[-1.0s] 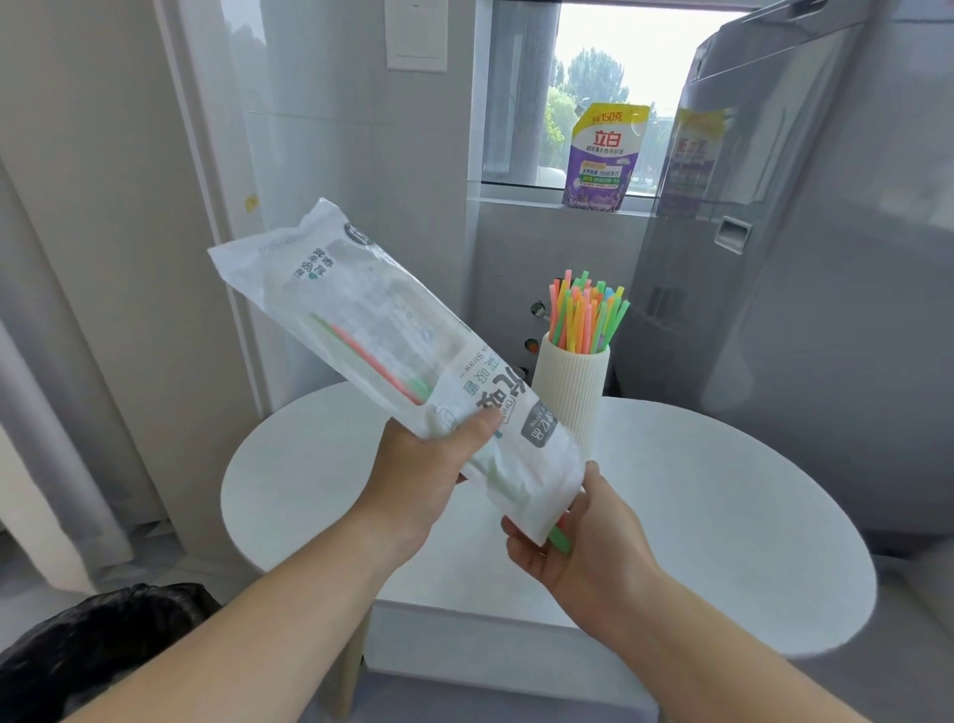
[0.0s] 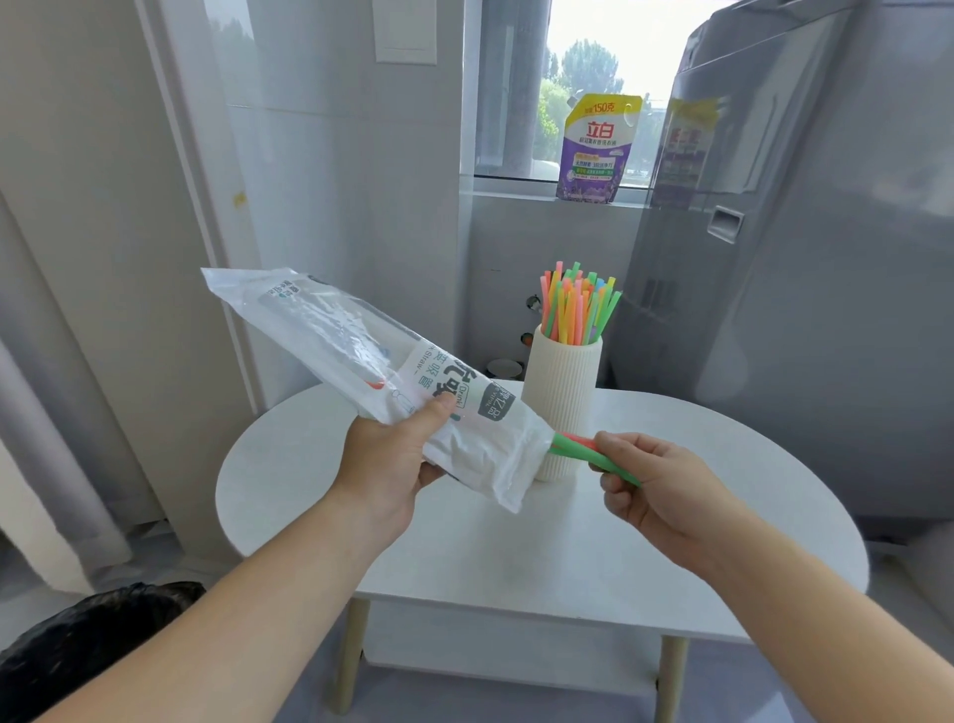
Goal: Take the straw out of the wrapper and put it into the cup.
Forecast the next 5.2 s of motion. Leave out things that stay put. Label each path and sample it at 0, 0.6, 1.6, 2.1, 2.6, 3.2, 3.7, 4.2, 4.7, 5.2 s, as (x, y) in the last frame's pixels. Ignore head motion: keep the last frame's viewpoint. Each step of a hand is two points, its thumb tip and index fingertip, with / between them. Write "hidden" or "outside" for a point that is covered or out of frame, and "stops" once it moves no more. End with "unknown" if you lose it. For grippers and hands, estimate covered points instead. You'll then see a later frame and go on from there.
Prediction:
white plastic straw wrapper: (388, 373) (389, 392) (416, 407) (415, 404) (371, 401) (392, 408) stops
bunch of green and pink straws: (504, 425) (532, 412) (563, 419) (581, 415) (667, 359) (707, 224) (695, 223) (672, 226) (632, 224) (614, 231)
left hand: (452, 400)/(445, 381) (458, 401)/(457, 393) (480, 410)/(478, 398) (479, 406)/(478, 392) (428, 385)/(429, 375) (451, 406)/(451, 397) (447, 406)/(447, 395) (450, 405)/(450, 395) stops
right hand: (596, 436)/(582, 450) (625, 389)/(594, 390) (614, 400)/(599, 399) (618, 393)/(608, 394) (706, 335)/(686, 343) (722, 185)/(728, 181) (708, 177)/(719, 179) (678, 185)/(683, 182) (624, 190)/(639, 194) (601, 188)/(626, 190)

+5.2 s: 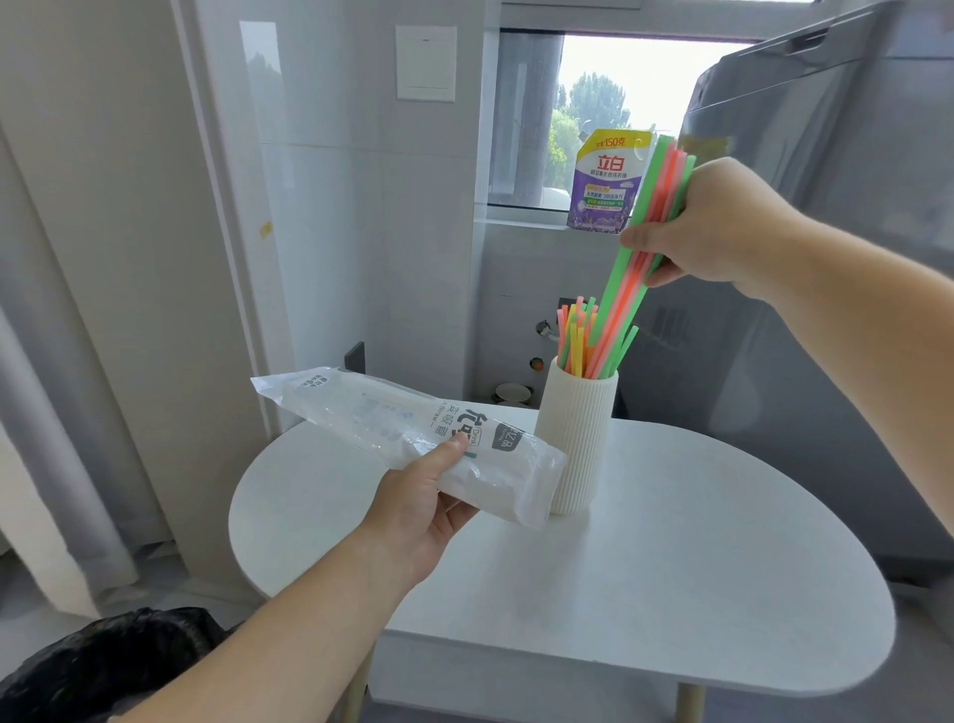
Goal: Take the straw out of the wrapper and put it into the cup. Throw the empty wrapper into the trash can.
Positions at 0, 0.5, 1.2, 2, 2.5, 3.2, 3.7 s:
white plastic straw wrapper: (414, 438) (415, 437) (419, 435) (428, 436) (377, 447) outside outside
bunch of green and pink straws: (632, 271) (605, 338) (602, 346) (587, 376) (577, 397) hidden hidden
left hand: (473, 440)/(472, 429) (473, 437)/(474, 428) (476, 439)/(479, 429) (480, 440)/(485, 428) (436, 457)/(445, 442) outside outside
right hand: (620, 230)/(644, 231) (588, 295)/(619, 296) (571, 270)/(596, 167) (552, 318)/(575, 310) (552, 423)/(546, 462) (259, 656)/(248, 698) (244, 668)/(254, 709)

